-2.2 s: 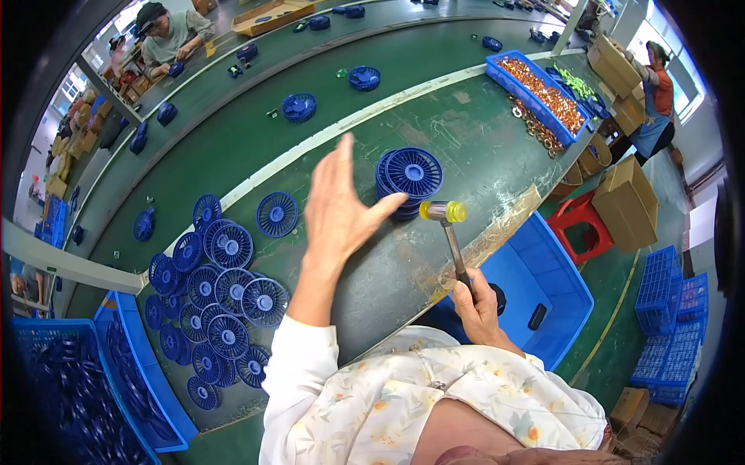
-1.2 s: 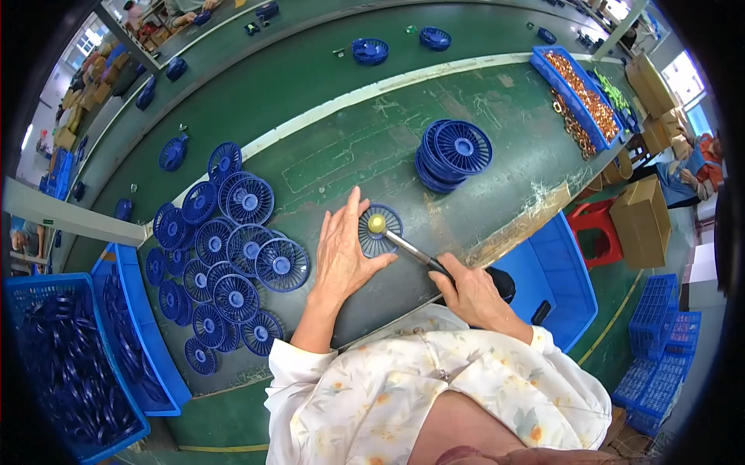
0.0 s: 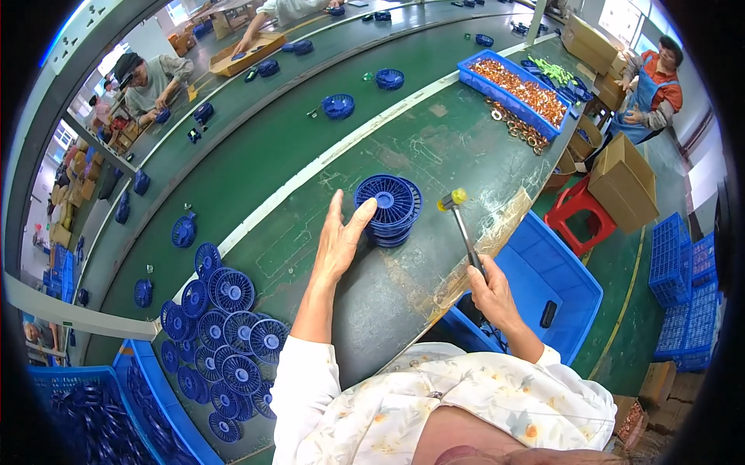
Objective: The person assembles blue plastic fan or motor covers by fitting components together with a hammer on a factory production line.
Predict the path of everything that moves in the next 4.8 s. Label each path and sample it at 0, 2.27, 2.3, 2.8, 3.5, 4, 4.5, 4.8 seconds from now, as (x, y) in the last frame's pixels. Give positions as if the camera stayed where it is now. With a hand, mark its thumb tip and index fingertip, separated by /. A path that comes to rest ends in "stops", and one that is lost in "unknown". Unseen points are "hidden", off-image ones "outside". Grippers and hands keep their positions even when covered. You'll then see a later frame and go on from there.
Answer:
yellow-headed mallet: (464, 235) (402, 233) (401, 241) (399, 260) (424, 256) (409, 262) (412, 288) (395, 292)
round blue fan cover: hidden (237, 285) (237, 288) (315, 273) (357, 285) stops
round blue fan cover: hidden hidden hidden (287, 281) (306, 273) (329, 228) stops
round blue fan cover: (270, 341) (270, 341) (270, 341) (270, 341) (270, 341) (270, 341) (293, 285) (292, 286)
left hand: (372, 204)/(336, 189) (252, 274)/(214, 252) (258, 283)/(215, 259) (335, 280)/(315, 234) (343, 287)/(298, 245) (351, 241)/(311, 206) (329, 297)/(283, 264) (322, 298)/(276, 267)
right hand: (470, 267)/(467, 267) (418, 256)/(416, 250) (420, 268)/(417, 263) (416, 298)/(412, 289) (435, 296)/(433, 285) (425, 300)/(422, 291) (429, 319)/(426, 302) (425, 317)/(427, 306)

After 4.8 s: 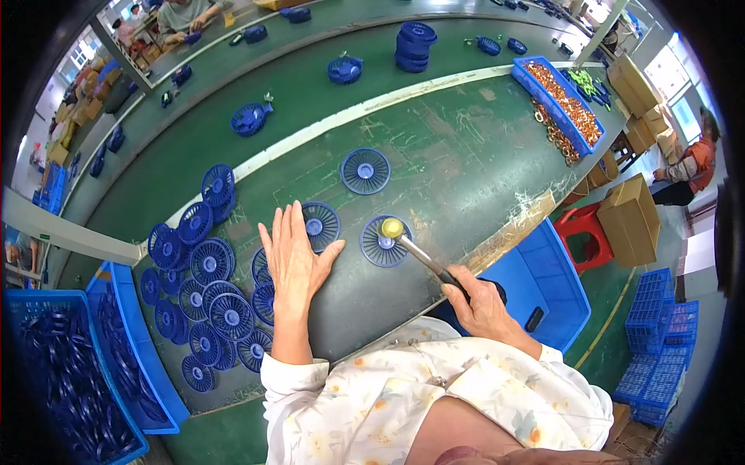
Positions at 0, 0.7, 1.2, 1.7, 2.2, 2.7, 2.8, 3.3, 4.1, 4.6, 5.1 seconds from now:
yellow-headed mallet: (421, 256) (397, 182) (362, 223) (347, 239) (451, 225) (464, 225) (463, 223) (445, 236) (410, 262) (392, 269) (436, 241)
round blue fan cover: (385, 241) (385, 241) (385, 241) (385, 241) (385, 241) (388, 235) (387, 231) (358, 169) (358, 169) (358, 169) hidden
round blue fan cover: (314, 227) (316, 227) (315, 228) (321, 224) (367, 171) (366, 172) (366, 172) hidden hidden hidden hidden
round blue fan cover: (274, 267) (274, 267) (274, 267) (274, 267) (274, 267) (274, 267) (274, 267) (274, 267) (355, 257) (356, 253) (358, 170)
left hand: (339, 247)/(297, 203) (340, 248)/(299, 206) (343, 250)/(289, 199) (343, 248)/(291, 199) (383, 191)/(347, 140) (400, 258)/(378, 202) (400, 253)/(379, 197) (356, 243)/(307, 186) (372, 286)/(324, 217) (367, 280)/(325, 212) (367, 216)/(316, 157)
right hand: (447, 287)/(449, 277) (417, 207)/(425, 203) (392, 254)/(393, 236) (376, 266)/(385, 255) (461, 262)/(460, 260) (468, 264)/(466, 264) (466, 264)/(463, 264) (451, 275)/(449, 273) (421, 296)/(424, 285) (419, 291)/(424, 285) (446, 281)/(445, 277)

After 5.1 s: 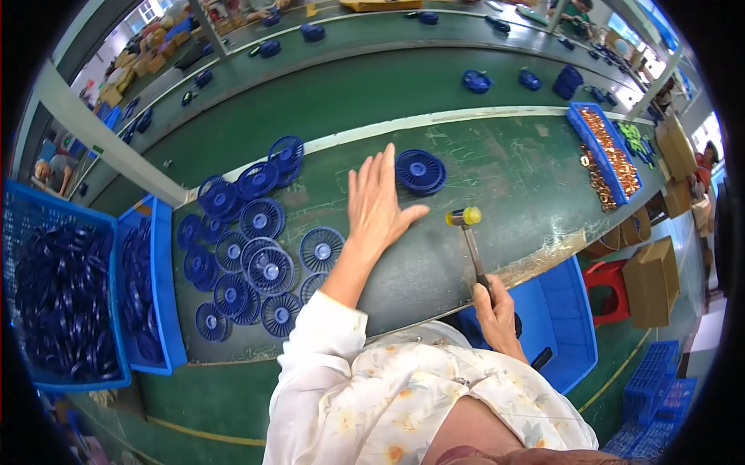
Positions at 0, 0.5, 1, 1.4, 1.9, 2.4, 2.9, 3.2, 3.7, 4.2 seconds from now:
yellow-headed mallet: (473, 250) (419, 249) (402, 260) (466, 242) (433, 260) (391, 281) (461, 242) (475, 248) (438, 248) (452, 255)
round blue fan cover: (322, 250) (365, 244) (371, 240) (417, 171) (421, 168) (421, 168) (421, 168) hidden hidden hidden
round blue fan cover: (321, 294) (321, 294) (321, 294) (321, 294) (332, 292) (362, 266) (385, 217) (419, 169) stops
round blue fan cover: (270, 271) (270, 271) (270, 271) (270, 271) (270, 271) (270, 271) (270, 271) (270, 271) (275, 264) (393, 253)
left hand: (416, 213)/(383, 148) (380, 268)/(339, 205) (382, 265)/(347, 200) (430, 195)/(400, 134) (352, 319)/(326, 251) (388, 294)/(329, 220) (410, 237)/(360, 162) (438, 183)/(399, 122) (302, 271)/(255, 233) (407, 273)/(390, 211)
right hand: (475, 288)/(474, 285) (430, 282)/(433, 269) (423, 284)/(433, 280) (468, 281)/(469, 278) (444, 292)/(445, 288) (419, 305)/(427, 298) (461, 283)/(460, 278) (475, 287)/(472, 285) (446, 287)/(446, 285) (456, 291)/(458, 287)

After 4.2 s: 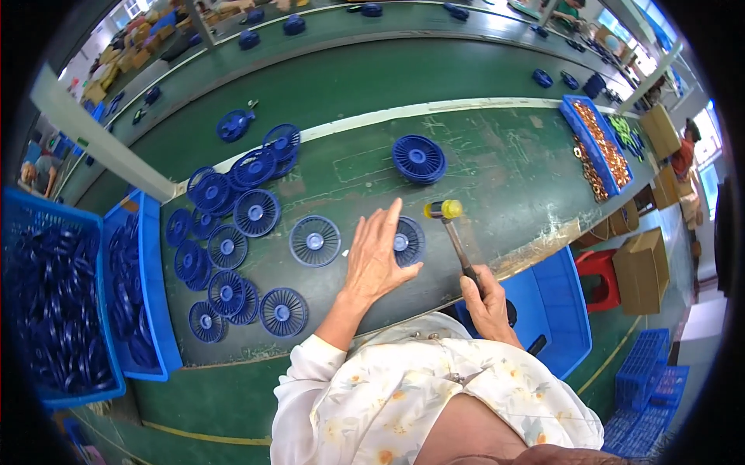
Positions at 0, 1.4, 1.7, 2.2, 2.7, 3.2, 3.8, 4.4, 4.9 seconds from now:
yellow-headed mallet: (456, 244) (405, 298) (394, 274) (343, 239) (422, 228) (479, 238) (477, 218) (480, 215) (424, 254)
round blue fan cover: hidden (365, 289) (363, 290) (362, 287) (324, 239) (410, 233) (427, 138) (433, 141) (433, 141)
left hand: (411, 262)/(396, 199) (381, 305)/(344, 257) (382, 305)/(345, 260) (381, 304)/(345, 261) (346, 255)/(312, 215) (410, 260)/(400, 209) (439, 171)/(411, 120) (424, 189)/(371, 145) (320, 316)/(269, 292)
right hand: (462, 280)/(463, 276) (431, 320)/(434, 306) (421, 300)/(425, 291) (378, 266)/(387, 261) (439, 266)/(443, 262) (483, 270)/(483, 273) (480, 253)/(482, 254) (480, 251)/(483, 254) (443, 288)/(447, 287)

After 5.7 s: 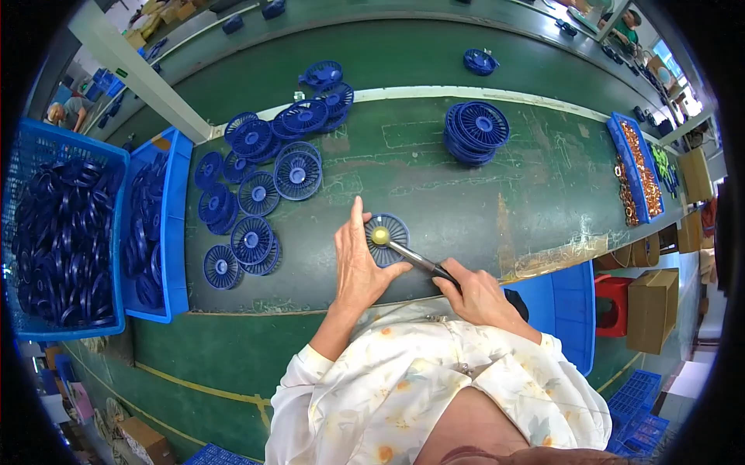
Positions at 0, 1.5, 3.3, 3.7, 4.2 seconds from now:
yellow-headed mallet: (413, 257) (409, 252) (407, 258) (499, 229) (514, 198)
round blue fan cover: (385, 239) (414, 204) (414, 204) (415, 202) hidden
round blue fan cover: (298, 174) (374, 237) hidden hidden hidden
round blue fan cover: hidden (305, 175) (369, 238) (417, 197) (481, 117)
left hand: (405, 266)/(356, 196) (387, 261)/(346, 198) (383, 258)/(348, 196) (422, 232)/(418, 176) (482, 152)/(475, 97)
right hand: (439, 280)/(447, 274) (431, 279)/(440, 273) (432, 281)/(440, 272) (494, 263)/(495, 261) (514, 232)/(514, 235)

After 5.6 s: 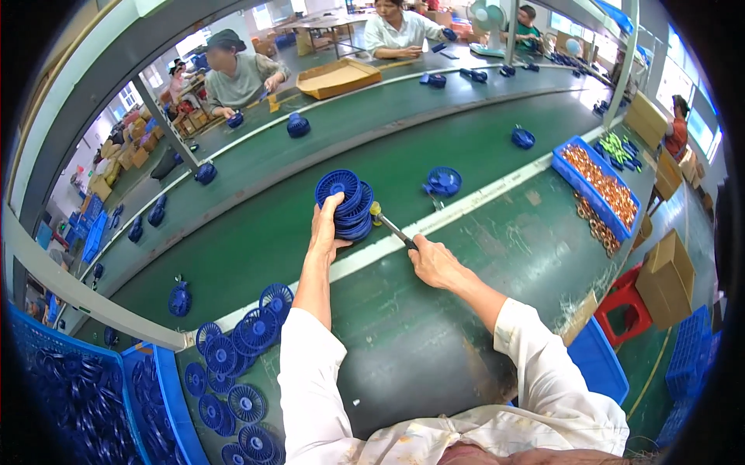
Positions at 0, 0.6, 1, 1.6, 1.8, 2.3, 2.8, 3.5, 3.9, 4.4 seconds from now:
yellow-headed mallet: (397, 231) (404, 213) (418, 216) (446, 223) (463, 248) (444, 351) (444, 352) (438, 349) (449, 369) (439, 380)
round blue fan cover: (338, 188) (349, 175) hidden hidden hidden hidden hidden hidden hidden hidden
stack of blue fan covers: (348, 207) (353, 195) (371, 190) (474, 192) stops
round blue fan cover: (277, 302) (277, 302) (277, 302) (277, 302) (277, 302) (277, 302) (276, 298) (344, 336) (331, 341) (331, 341)
round blue fan cover: (258, 329) (258, 329) (258, 329) (258, 329) (258, 329) (258, 329) (277, 346) (303, 369) stops
left hand: (340, 194)/(334, 196) (352, 174)/(337, 184) (372, 186)/(349, 181) (377, 211)/(356, 206) (398, 259)/(385, 247) (424, 365)/(416, 345) (301, 317)/(257, 287) (367, 353)/(330, 304) (420, 390)/(394, 344) (420, 390)/(394, 343)
right hand: (412, 254)/(419, 251) (418, 235)/(424, 231) (432, 237)/(437, 233) (462, 249)/(468, 243) (477, 280)/(481, 275) (455, 382)/(453, 381) (452, 388)/(453, 388) (448, 388)/(450, 386) (471, 399)/(470, 391) (460, 406)/(469, 398)

